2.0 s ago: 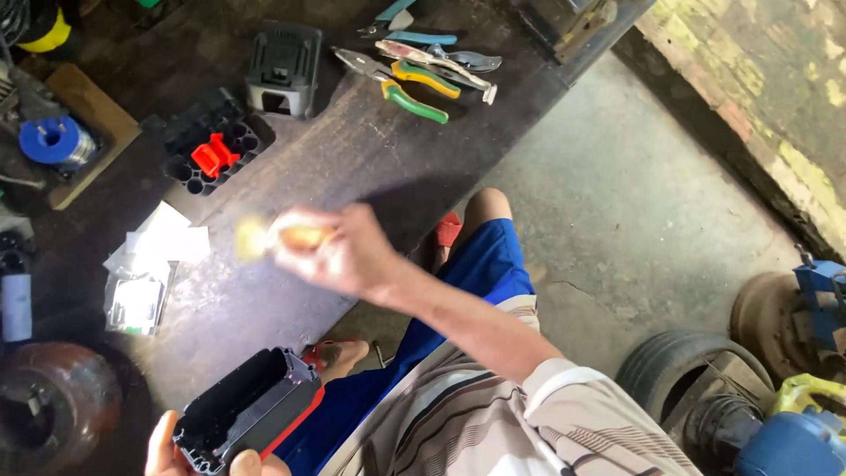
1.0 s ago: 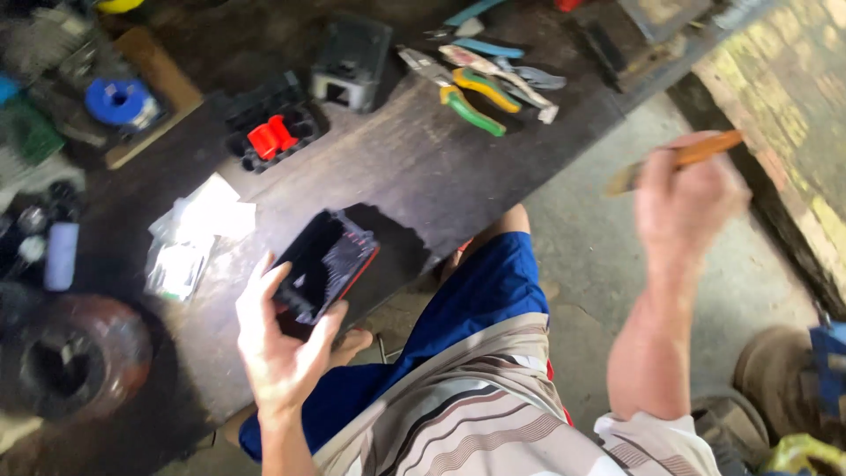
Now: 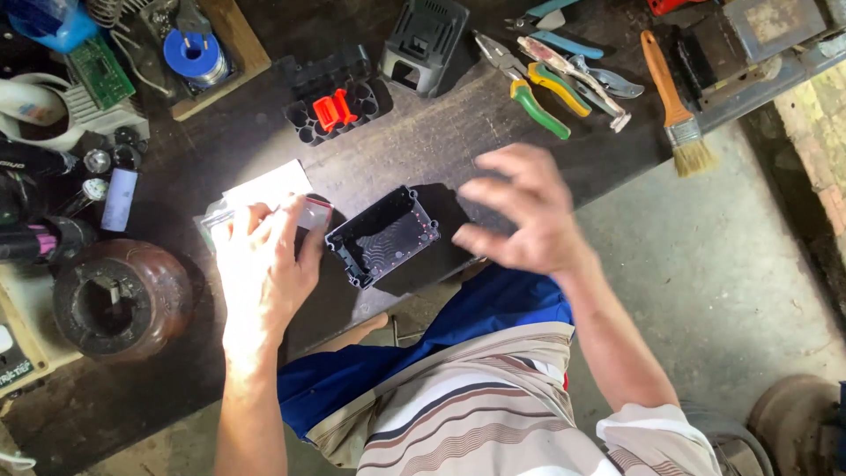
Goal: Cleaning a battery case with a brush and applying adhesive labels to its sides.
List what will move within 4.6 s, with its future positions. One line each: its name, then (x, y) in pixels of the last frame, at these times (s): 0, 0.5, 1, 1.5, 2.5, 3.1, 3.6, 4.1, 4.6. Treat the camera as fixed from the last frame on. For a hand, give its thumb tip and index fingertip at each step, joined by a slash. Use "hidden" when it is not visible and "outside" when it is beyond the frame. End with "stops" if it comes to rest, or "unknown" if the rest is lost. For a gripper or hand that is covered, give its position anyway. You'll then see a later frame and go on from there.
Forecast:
black and red battery case: (383, 237) (412, 218) (380, 205) stops
sticker backing strip: (293, 212) (310, 278) (338, 309) (363, 287) (366, 281) (330, 303) (348, 314) (350, 325) (347, 319)
red and white 21V sticker: hidden hidden hidden hidden hidden (373, 293) (380, 305) (388, 308) (385, 300)
left hand: (314, 236)/(306, 200) (370, 326)/(331, 281) (317, 315)/(320, 306) (378, 311)/(374, 309) (365, 303)/(364, 301) (260, 329)/(272, 320) (345, 334)/(312, 309) (345, 333)/(350, 318) (350, 326)/(344, 321)
right hand: (454, 231)/(465, 191) (438, 245)/(452, 223) (395, 190)/(421, 148) (389, 306)/(378, 306) (398, 292)/(387, 289) (409, 282)/(406, 292) (413, 292)/(410, 297) (423, 291)/(416, 281) (415, 293)/(414, 287)

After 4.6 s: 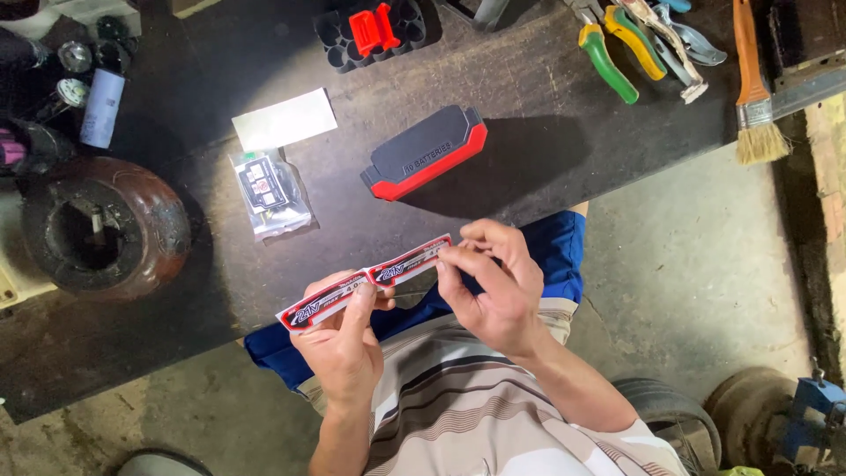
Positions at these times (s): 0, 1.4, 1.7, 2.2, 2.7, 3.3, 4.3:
sticker backing strip: (366, 279) (407, 275) (398, 277) (401, 273) (404, 274) (400, 273) (389, 276)
red and white 21V sticker: (408, 262) (432, 239) (425, 246) (426, 241) (428, 238) (426, 238) (417, 232)
left hand: (366, 286)/(359, 280) (414, 289)/(402, 279) (397, 289)/(400, 284) (400, 285)/(399, 291) (406, 286)/(409, 280) (398, 282)/(399, 279) (393, 280)/(394, 270)
right hand: (444, 257)/(444, 251) (414, 276)/(413, 268) (413, 284)/(415, 277) (420, 276)/(417, 273) (427, 272)/(420, 274) (430, 270)/(422, 277) (413, 277)/(417, 268)

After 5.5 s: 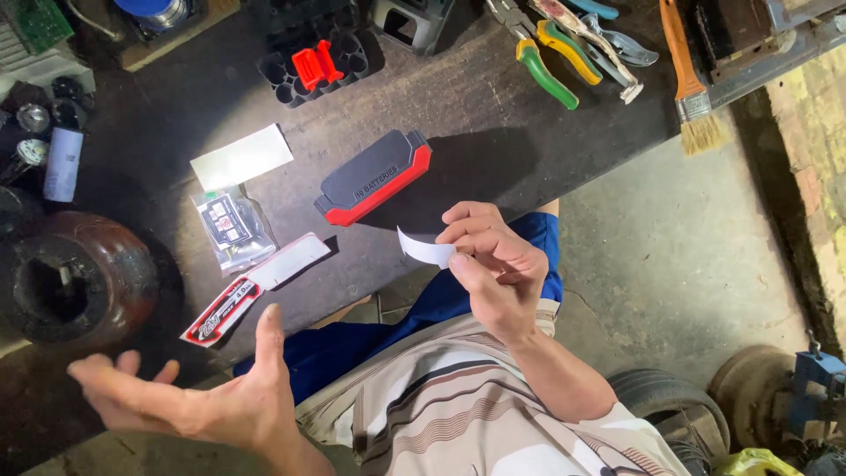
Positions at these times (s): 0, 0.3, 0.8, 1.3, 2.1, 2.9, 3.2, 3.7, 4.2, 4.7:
black and red battery case: (374, 177) (374, 177) (374, 177) (374, 177) (380, 185) (380, 174) (380, 174) (373, 184) (385, 172) (393, 168)
red and white 21V sticker: (424, 250) (402, 284) (376, 284) (391, 271) (402, 184) (394, 182) (458, 181) (412, 170) (404, 159) (415, 162)
left hand: (272, 298)/(81, 367) (417, 305)/(387, 316) (370, 291)/(368, 300) (396, 289)/(382, 284) (374, 235)/(320, 167) (365, 218)/(361, 222) (426, 223)/(415, 229) (388, 209)/(310, 211) (389, 188)/(326, 169) (387, 192)/(331, 174)
right hand: (456, 257)/(448, 256) (431, 296)/(432, 297) (457, 284)/(455, 249) (424, 263)/(432, 230) (429, 171)/(428, 138) (417, 167)/(413, 144) (436, 200)/(436, 200) (393, 169)/(399, 171) (383, 148)/(392, 152) (377, 152)/(387, 157)

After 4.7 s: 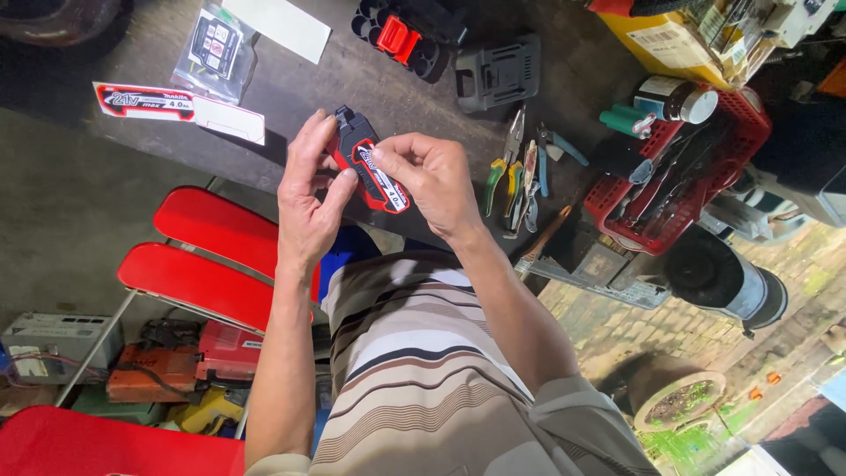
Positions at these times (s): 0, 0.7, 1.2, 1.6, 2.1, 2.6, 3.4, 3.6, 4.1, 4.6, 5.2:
red and white 21V sticker: (382, 178) (374, 168) (372, 169) (373, 168) (371, 169) (369, 168) (371, 168) (371, 168) (370, 167) (368, 166) (365, 156)
left hand: (350, 171)/(328, 122) (352, 166)/(331, 117) (353, 166)/(332, 116) (351, 162)/(332, 117) (351, 162)/(332, 117) (353, 162)/(334, 117) (350, 159)/(333, 115) (349, 156)/(334, 114) (345, 152)/(334, 112) (340, 138)/(337, 112) (343, 135)/(334, 112)

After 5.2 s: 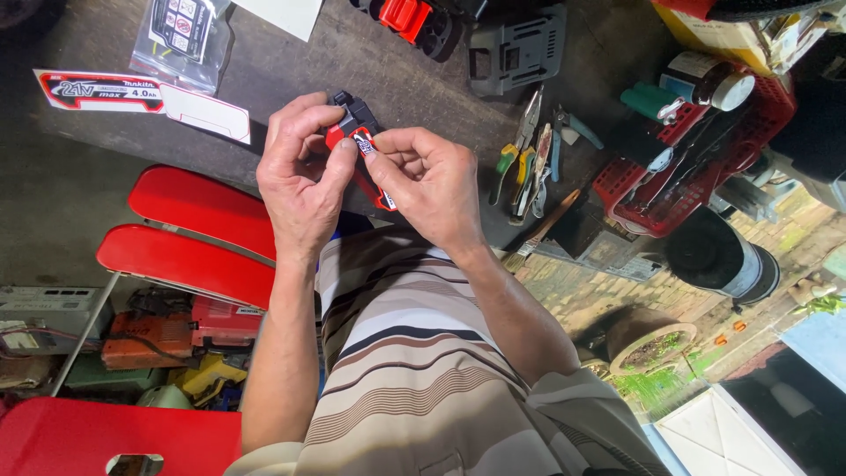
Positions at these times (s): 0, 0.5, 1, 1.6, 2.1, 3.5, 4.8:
black and red battery case: (361, 149) (362, 148) (363, 149) (369, 153) (369, 157) (370, 158) (377, 160)
red and white 21V sticker: (370, 159) (372, 158) (376, 165) (376, 153) (380, 174) (388, 171) (389, 170)
left hand: (345, 136)/(334, 108) (349, 137)/(333, 107) (349, 137)/(332, 106) (356, 153)/(344, 110) (353, 158)/(346, 115) (345, 160)/(345, 112) (352, 163)/(360, 122)
right hand: (368, 155)/(372, 141) (384, 177)/(403, 122) (391, 175)/(403, 144) (381, 166)/(385, 143) (389, 183)/(391, 149) (391, 164)/(391, 167) (391, 162)/(395, 169)

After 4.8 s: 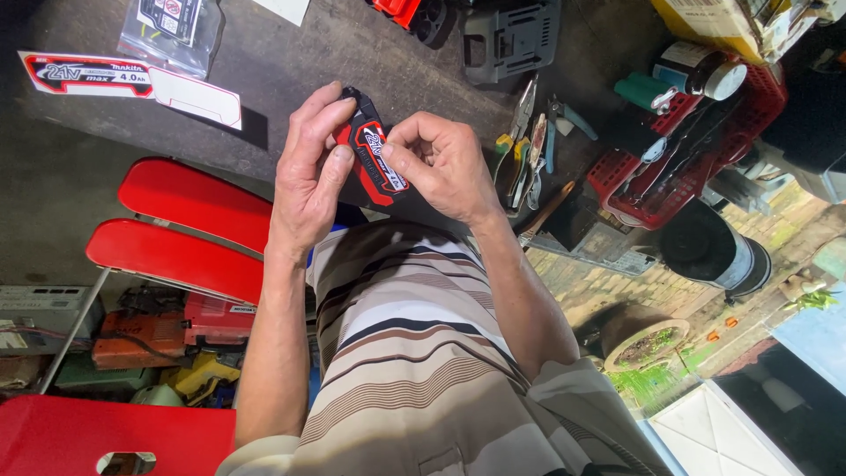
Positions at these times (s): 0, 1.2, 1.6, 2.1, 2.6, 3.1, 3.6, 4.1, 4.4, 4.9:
left hand: (345, 149)/(353, 107) (346, 148)/(352, 107) (347, 148)/(351, 107) (348, 148)/(352, 104) (351, 146)/(352, 104) (351, 146)/(355, 104) (360, 139)/(358, 103) (356, 133)/(358, 105) (359, 132)/(358, 104) (360, 160)/(351, 103)
right hand: (384, 149)/(389, 156) (381, 149)/(388, 156) (381, 149)/(389, 158) (382, 146)/(388, 159) (387, 146)/(386, 156) (387, 146)/(387, 157) (388, 143)/(390, 157) (388, 155)/(384, 157) (401, 160)/(406, 137) (401, 148)/(389, 151)

